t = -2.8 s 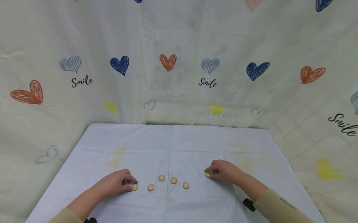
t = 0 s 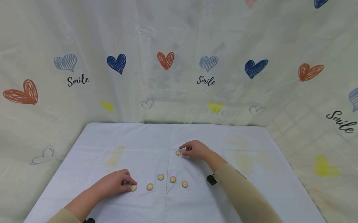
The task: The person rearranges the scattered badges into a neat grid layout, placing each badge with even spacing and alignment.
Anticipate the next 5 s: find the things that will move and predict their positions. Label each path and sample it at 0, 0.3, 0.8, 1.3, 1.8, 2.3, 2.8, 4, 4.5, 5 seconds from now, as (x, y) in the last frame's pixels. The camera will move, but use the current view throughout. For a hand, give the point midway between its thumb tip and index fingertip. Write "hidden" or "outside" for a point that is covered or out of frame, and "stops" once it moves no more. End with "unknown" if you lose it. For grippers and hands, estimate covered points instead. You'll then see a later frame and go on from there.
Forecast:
round gold badge: (185, 184) (185, 184) (185, 184) (185, 184) (185, 184) (185, 184) (188, 174) (192, 153) stops
right hand: (186, 153) (197, 159) (209, 168) (196, 181) (189, 186) (189, 187) (193, 176) (197, 155) (203, 165) (193, 173)

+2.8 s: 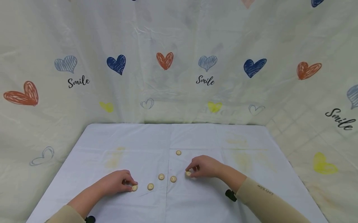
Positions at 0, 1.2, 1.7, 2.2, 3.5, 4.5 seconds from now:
round gold badge: (188, 173) (192, 153) stops
round gold badge: (173, 179) (173, 179) (173, 179) (173, 179) (176, 173) (206, 152)
right hand: (193, 175) (197, 154) (203, 164) (193, 173) (180, 175) (210, 154)

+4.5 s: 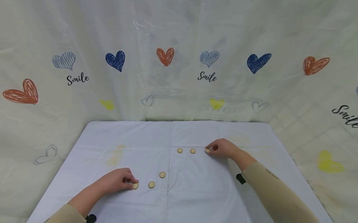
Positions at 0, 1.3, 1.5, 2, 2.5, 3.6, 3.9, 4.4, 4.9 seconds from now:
round gold badge: (162, 175) (162, 175) (162, 175) (162, 175) (162, 175) (188, 164) (207, 159) (209, 160) (210, 160)
right hand: (212, 152) (198, 160) (186, 164) (166, 175) (166, 177) (192, 166) (210, 162) (214, 162) (214, 161)

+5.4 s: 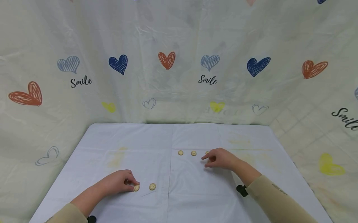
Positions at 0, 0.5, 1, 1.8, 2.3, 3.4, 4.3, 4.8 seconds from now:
round gold badge: (153, 186) (153, 186) (153, 186) (152, 187) (153, 187) (181, 170) (197, 162) (194, 160)
right hand: (208, 164) (189, 171) (161, 185) (156, 189) (157, 189) (186, 172) (202, 164) (200, 162)

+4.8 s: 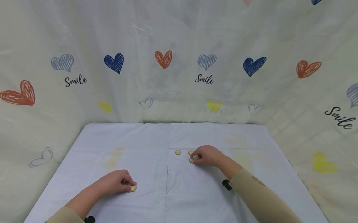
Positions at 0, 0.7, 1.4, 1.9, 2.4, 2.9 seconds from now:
round gold badge: (133, 188) (133, 188) (134, 188) (134, 188) (137, 180) (159, 167)
left hand: (138, 190) (138, 190) (139, 191) (139, 191) (142, 182) (163, 170)
right hand: (197, 162) (213, 160) stops

